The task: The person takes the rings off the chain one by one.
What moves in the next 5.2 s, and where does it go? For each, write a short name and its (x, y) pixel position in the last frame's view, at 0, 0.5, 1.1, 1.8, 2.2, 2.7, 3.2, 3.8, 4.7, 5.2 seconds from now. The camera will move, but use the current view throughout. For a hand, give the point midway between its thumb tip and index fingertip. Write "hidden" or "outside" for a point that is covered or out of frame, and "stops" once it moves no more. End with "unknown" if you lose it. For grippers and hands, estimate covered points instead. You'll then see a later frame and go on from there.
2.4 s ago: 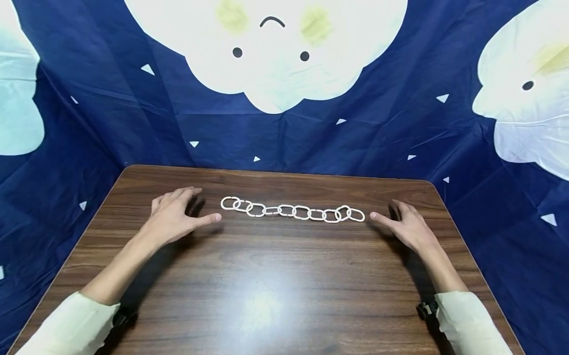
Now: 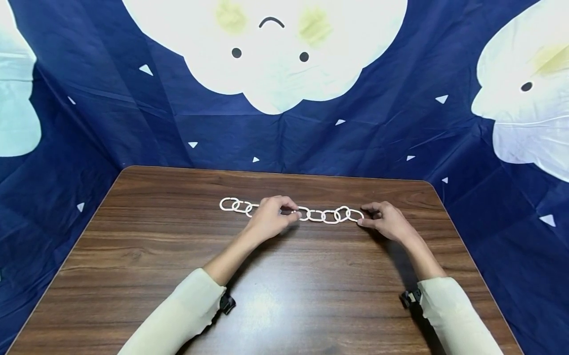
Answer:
white plastic ring: (342, 213) (342, 213) (342, 213) (342, 213) (344, 213) (344, 215) (344, 217) (344, 220) (343, 224) (341, 225)
left hand: (292, 213) (306, 211) (321, 216) (332, 216) (330, 217) (331, 218) stops

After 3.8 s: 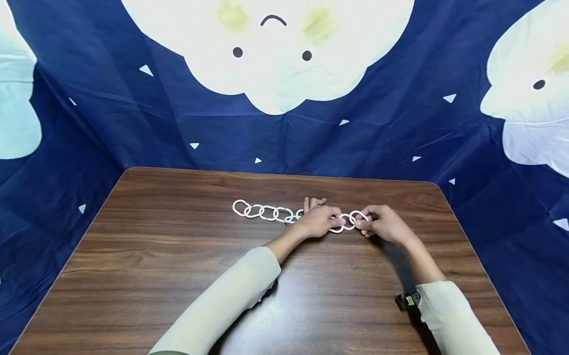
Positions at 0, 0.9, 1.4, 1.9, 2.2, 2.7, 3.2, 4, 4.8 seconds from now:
white plastic ring: (358, 218) (352, 215) (355, 211) (364, 208) (367, 211) (374, 217) (381, 213) (384, 193) (381, 187)
right hand: (350, 224) (347, 212) (349, 209) (359, 205) (365, 208) (370, 215) (378, 213) (379, 198) (378, 191)

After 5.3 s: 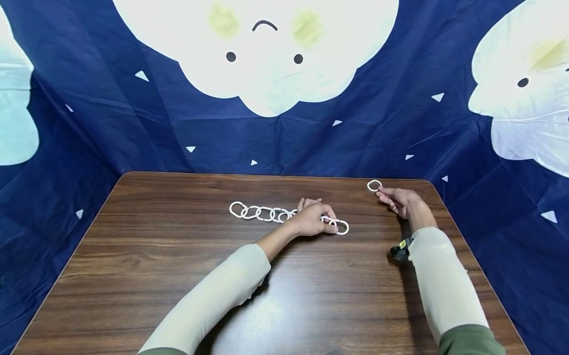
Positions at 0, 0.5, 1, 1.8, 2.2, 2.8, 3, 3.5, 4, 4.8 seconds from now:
white plastic ring: (340, 227) (336, 225) (336, 225) (336, 225) (336, 225) (334, 224) (334, 223) (335, 220) (336, 218) (334, 212)
white plastic ring: (329, 224) (325, 225) (325, 225) (325, 225) (324, 226) (324, 226) (323, 224) (323, 220) (324, 217) (320, 215)
left hand: (328, 228) (325, 225) (316, 217) (312, 227) (314, 229) (312, 229) (311, 227) (313, 223) (315, 216) (310, 209)
right hand: (372, 190) (372, 191) (372, 194) (351, 215) (341, 226) (335, 227) (336, 227) (337, 223) (337, 221) (334, 215)

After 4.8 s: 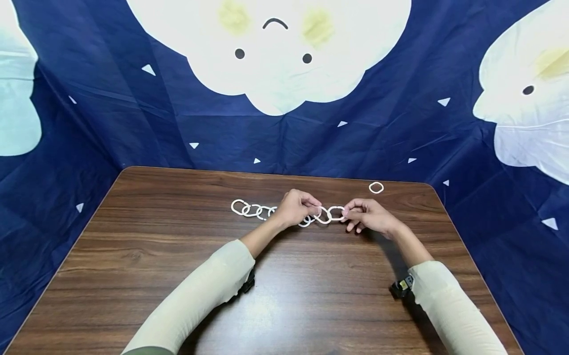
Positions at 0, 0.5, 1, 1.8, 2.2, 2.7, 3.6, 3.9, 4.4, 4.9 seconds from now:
white plastic ring: (336, 213) (328, 215) (325, 216) (326, 224) (328, 224) (340, 221) (375, 205) (383, 202) (388, 200) (388, 200)
right hand: (337, 216) (327, 213) (319, 211) (320, 218) (322, 220) (336, 218) (376, 205) (382, 202) (387, 203) (389, 203)

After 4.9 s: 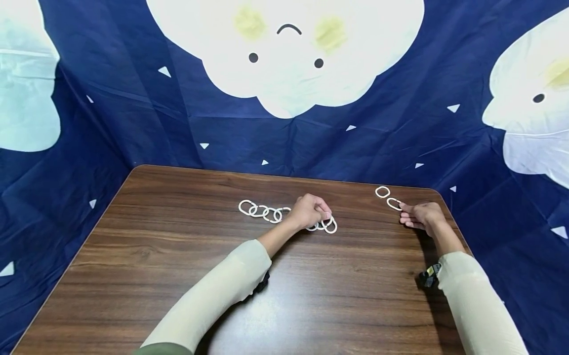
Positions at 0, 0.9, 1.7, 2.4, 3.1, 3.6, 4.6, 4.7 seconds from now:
right hand: (396, 208) (400, 203) (391, 206) (365, 221) (332, 238) (329, 236) stops

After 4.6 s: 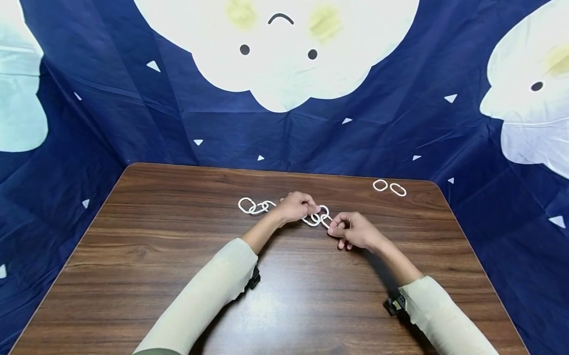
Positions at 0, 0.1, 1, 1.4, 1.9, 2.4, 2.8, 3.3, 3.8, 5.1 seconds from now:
white plastic ring: (328, 223) (328, 221) (327, 211) (326, 209) (326, 212) (340, 214) (358, 208) (371, 208) (380, 208) (394, 202)
right hand: (322, 232) (324, 230) (325, 217) (323, 217) (325, 220) (337, 221) (350, 218) (362, 216) (369, 216) (381, 210)

